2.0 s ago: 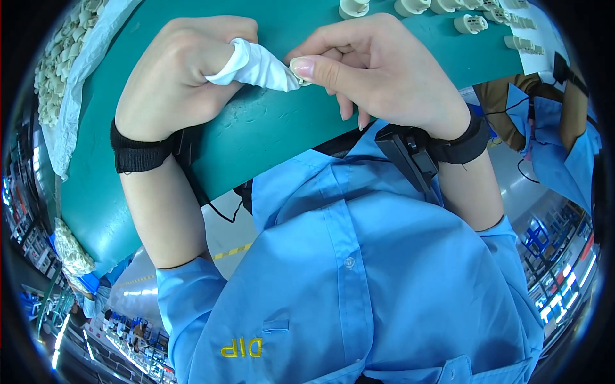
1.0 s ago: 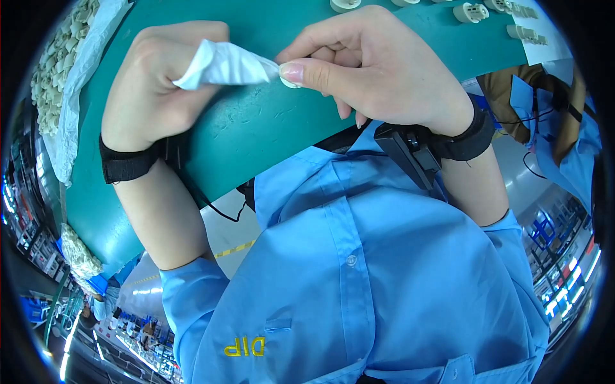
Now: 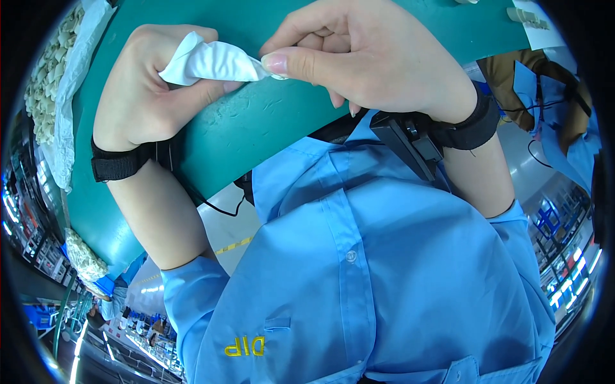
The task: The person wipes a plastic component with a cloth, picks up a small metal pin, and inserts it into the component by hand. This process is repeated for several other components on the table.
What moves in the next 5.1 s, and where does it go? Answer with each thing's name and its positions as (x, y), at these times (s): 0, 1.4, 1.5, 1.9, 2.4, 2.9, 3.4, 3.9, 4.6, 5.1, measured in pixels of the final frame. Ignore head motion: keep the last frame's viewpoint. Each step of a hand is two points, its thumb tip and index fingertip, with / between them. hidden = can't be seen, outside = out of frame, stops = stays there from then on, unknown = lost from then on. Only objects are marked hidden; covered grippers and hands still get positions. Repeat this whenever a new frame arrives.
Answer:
white wiping cloth: (211, 61) (258, 93) (253, 93) (215, 73) (223, 80) (215, 81) (148, 19) (135, 10) (154, 17) (168, 15)
cream plastic component: (277, 73) (284, 72) (283, 73) (269, 70) (261, 70) (262, 74) (285, 72) (274, 60) (243, 36) (244, 37)
left hand: (228, 89)/(221, 79) (209, 91)/(217, 74) (211, 88)/(219, 74) (189, 88)/(199, 70) (191, 92)/(206, 79) (196, 89)/(216, 75) (143, 23)/(161, 5) (130, 15)/outside (162, 14)/outside (171, 19)/(181, 2)
right hand: (275, 67)/(281, 76) (282, 68)/(297, 83) (281, 64)/(301, 82) (270, 58)/(298, 77) (265, 58)/(293, 83) (265, 58)/(293, 83) (280, 65)/(302, 83) (270, 65)/(265, 76) (246, 16)/(249, 8) unknown

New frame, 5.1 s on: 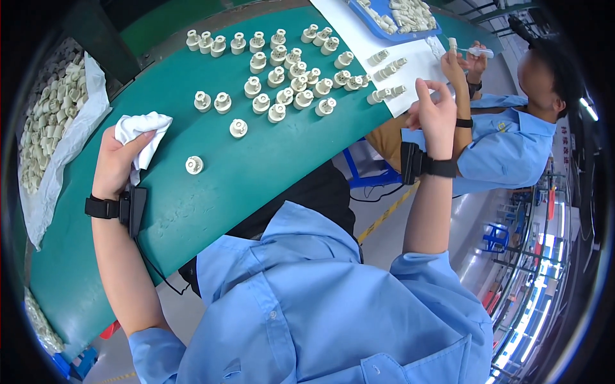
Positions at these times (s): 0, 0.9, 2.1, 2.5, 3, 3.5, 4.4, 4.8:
white wiping cloth: (143, 132) (138, 136) (145, 136) (144, 138) (142, 136) (142, 136) (209, 199) (191, 201)
cream plastic component: (395, 91) (395, 91) (395, 91) (395, 91) (395, 91) (375, 95) (235, 188) (238, 192)
cream plastic component: (378, 96) (378, 96) (344, 100) (346, 99) (346, 99) (346, 99) hidden hidden
left hand: (145, 136)/(152, 123) (145, 136)/(150, 126) (152, 138)/(157, 129) (151, 141)/(157, 133) (149, 141)/(155, 131) (149, 140)/(154, 129) (205, 213)/(211, 204) (185, 210)/(197, 200)
right hand: (417, 80)/(417, 85) (398, 78)/(386, 88) (348, 80)/(343, 95) (399, 83)/(398, 94) (385, 79)/(379, 90) (381, 82)/(370, 92) (231, 172)/(238, 189) (230, 181)/(243, 195)

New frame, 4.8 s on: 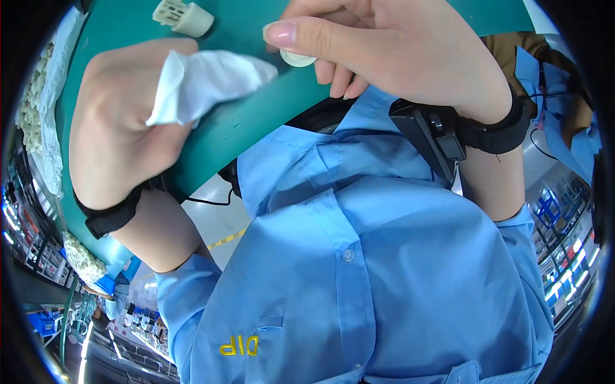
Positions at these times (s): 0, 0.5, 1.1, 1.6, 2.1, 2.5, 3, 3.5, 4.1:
white wiping cloth: (207, 84) (234, 88) (117, 24) (81, 17) (184, 107) (208, 66) (258, 78) (208, 57) (254, 81)
cream plastic component: (298, 56) (298, 58) (300, 55) (299, 59) (293, 63) (301, 58) (305, 65) stops
left hand: (198, 100)/(215, 80) (213, 103)/(224, 81) (135, 28)/(128, 12) unknown
right hand: (281, 38)/(309, 66) (275, 39)/(308, 69) (277, 36)/(320, 67) (277, 35)/(316, 68) (276, 38)/(306, 64) (279, 40)/(298, 63) (281, 45)/(302, 67) (281, 55)/(305, 76) (279, 48)/(297, 69)

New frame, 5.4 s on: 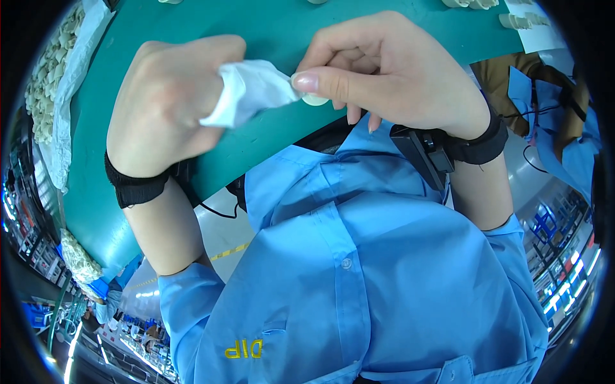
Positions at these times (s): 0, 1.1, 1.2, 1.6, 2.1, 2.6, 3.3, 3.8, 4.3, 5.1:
white wiping cloth: (248, 91) (220, 82) (279, 111) (277, 98) (232, 88) (264, 106) (244, 76) (211, 75) (251, 91) (236, 83)
cream plastic component: (314, 96) (299, 85) (299, 77) (295, 74) (300, 84) (293, 75) (290, 74) (289, 73) (297, 77) (295, 75)
left hand: (231, 113)/(220, 103) (215, 110)/(214, 82) (232, 121)/(244, 94) (226, 112)/(236, 78) (214, 111)/(216, 90) (221, 112)/(230, 96) (209, 96)/(212, 87) (209, 90)/(217, 80) (205, 99)/(217, 78) (205, 94)/(206, 83)
right hand: (303, 78)/(315, 93) (298, 84)/(298, 86) (302, 81)/(302, 82) (296, 75)/(301, 79) (299, 75)/(303, 82) (293, 72)/(303, 81) (278, 59)/(296, 73) (280, 52)/(306, 71) (284, 55)/(315, 73) (279, 55)/(297, 75)

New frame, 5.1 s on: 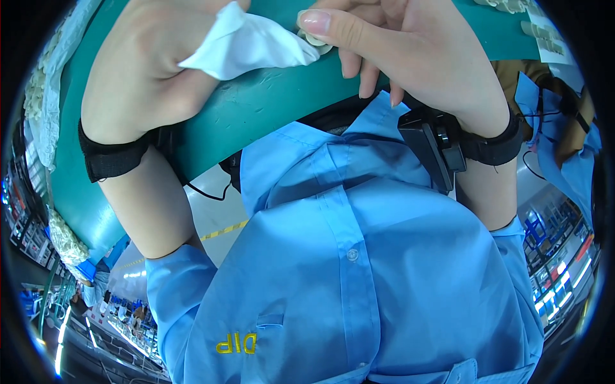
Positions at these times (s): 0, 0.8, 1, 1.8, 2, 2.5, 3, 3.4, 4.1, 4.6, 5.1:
white wiping cloth: (246, 45) (254, 47) (223, 38) (273, 55) (212, 23) (236, 31) (265, 63) (268, 57) (156, 10) (88, 12) (97, 13)
cream plastic component: (316, 40) (320, 47) (315, 45) (310, 41) (308, 40) (312, 32) (317, 46) (322, 58) (298, 29) outside outside
left hand: (209, 55)/(212, 42) (218, 67)/(225, 50) (211, 57)/(222, 42) (222, 52)/(231, 45) (195, 41)/(204, 30) (212, 53)/(216, 40) (203, 68)/(230, 50) (223, 75)/(232, 64) (163, 21)/(171, 4) unknown
right hand: (302, 17)/(317, 42) (305, 22)/(320, 57) (305, 23)/(315, 54) (305, 27)/(319, 43) (309, 25)/(333, 43) (304, 17)/(306, 28) (312, 38)/(336, 56) (311, 37)/(334, 50) (293, 37)/(293, 35) outside unknown

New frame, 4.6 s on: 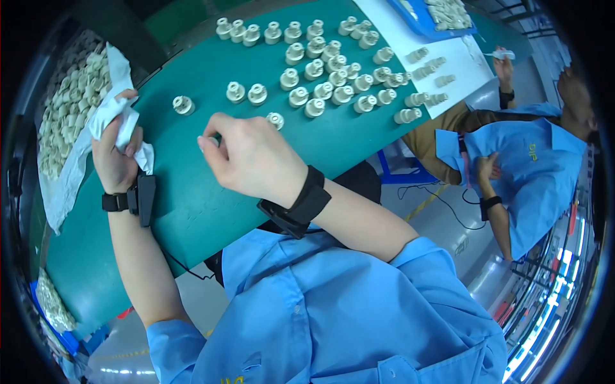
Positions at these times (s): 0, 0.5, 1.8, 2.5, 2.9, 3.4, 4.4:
white wiping cloth: (117, 123) (118, 122) (125, 128) (136, 166) (190, 215) (236, 193) (229, 195)
cream plastic component: (407, 116) (407, 116) (275, 175) (269, 179) (266, 184) (273, 180) (265, 194)
left hand: (116, 114)/(125, 94) (125, 122)/(126, 102) (130, 127)/(133, 111) (129, 181)/(136, 180) (203, 220)/(198, 217) (215, 203)/(232, 195) (207, 191)/(224, 182)
right hand: (203, 142)/(213, 139) (406, 106)/(405, 102) (272, 164)/(273, 169) (267, 172)/(270, 164) (261, 179)/(266, 181) (264, 186)/(271, 194) (264, 188)/(273, 195)

